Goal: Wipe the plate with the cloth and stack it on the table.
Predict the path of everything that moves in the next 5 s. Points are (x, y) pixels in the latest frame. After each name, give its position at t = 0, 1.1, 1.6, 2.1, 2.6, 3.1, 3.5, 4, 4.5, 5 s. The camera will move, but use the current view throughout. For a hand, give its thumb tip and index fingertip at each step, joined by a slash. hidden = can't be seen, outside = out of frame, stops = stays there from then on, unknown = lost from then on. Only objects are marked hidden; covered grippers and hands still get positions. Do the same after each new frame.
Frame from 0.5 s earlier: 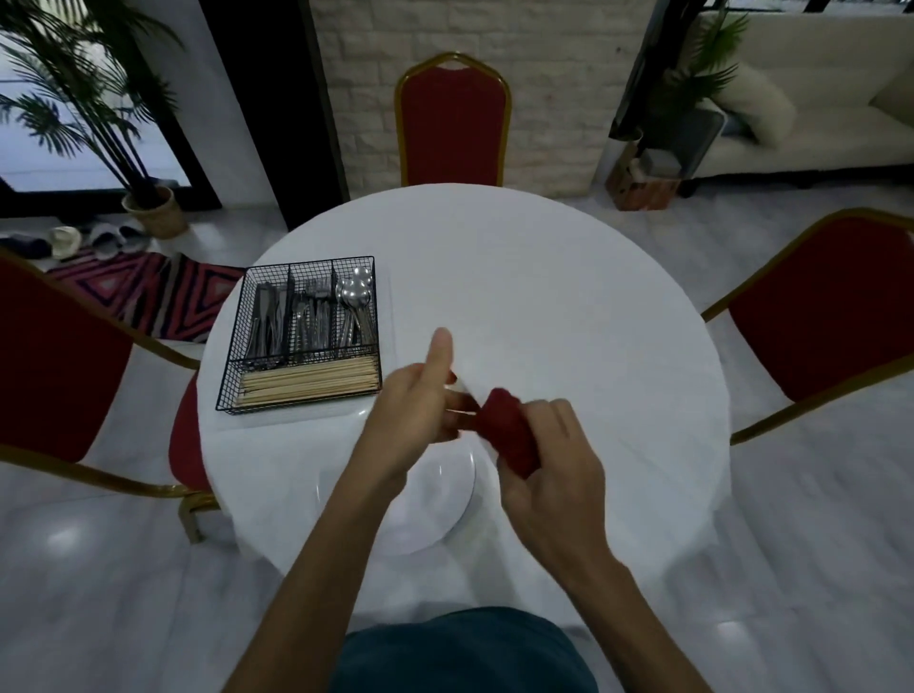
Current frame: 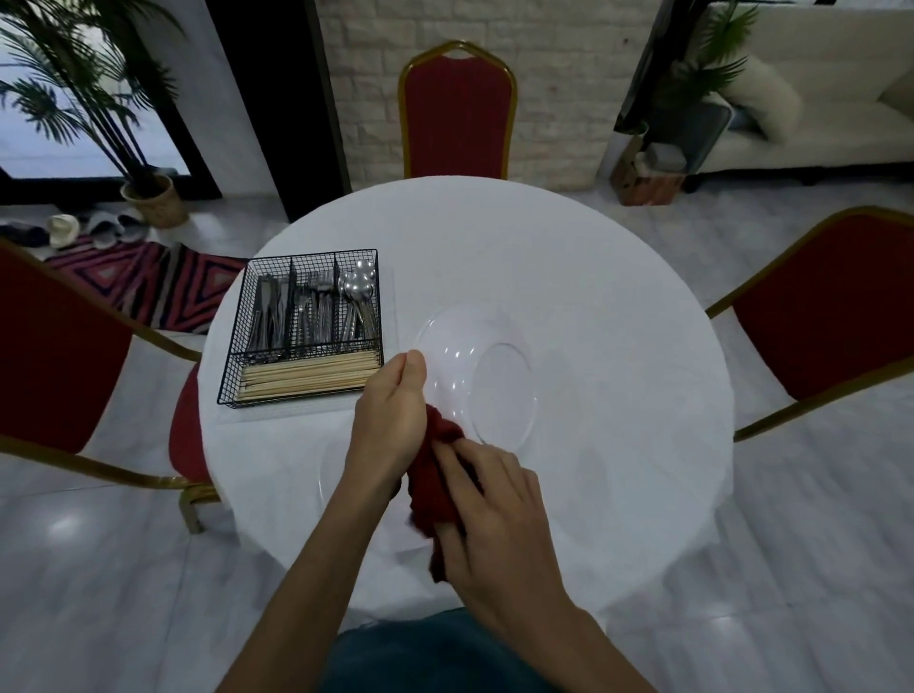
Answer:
white plate: (474, 393) (464, 451) (453, 459) (469, 473) (466, 459) (473, 471) (454, 459) (420, 451) (406, 482) (402, 473)
dark red cloth: (433, 483) (440, 445) (442, 459) (454, 447) (555, 439) (422, 480) (405, 480) (485, 450) (475, 461) (519, 459)
left hand: (420, 344)/(438, 377) (382, 365)/(404, 369) (368, 391)/(396, 395) (404, 380)/(439, 397) (360, 389)/(385, 419) (403, 384)/(455, 413) (351, 388)/(403, 418) (326, 391)/(362, 396) (337, 472)/(329, 467) (327, 466)/(312, 455)
right hand: (435, 503)/(438, 441) (446, 445)/(423, 389) (452, 444)/(430, 387) (463, 453)/(434, 389) (550, 399)/(526, 410) (413, 467)/(409, 415) (401, 504)/(397, 442) (484, 441)/(493, 431) (471, 460)/(485, 449) (510, 461)/(526, 456)

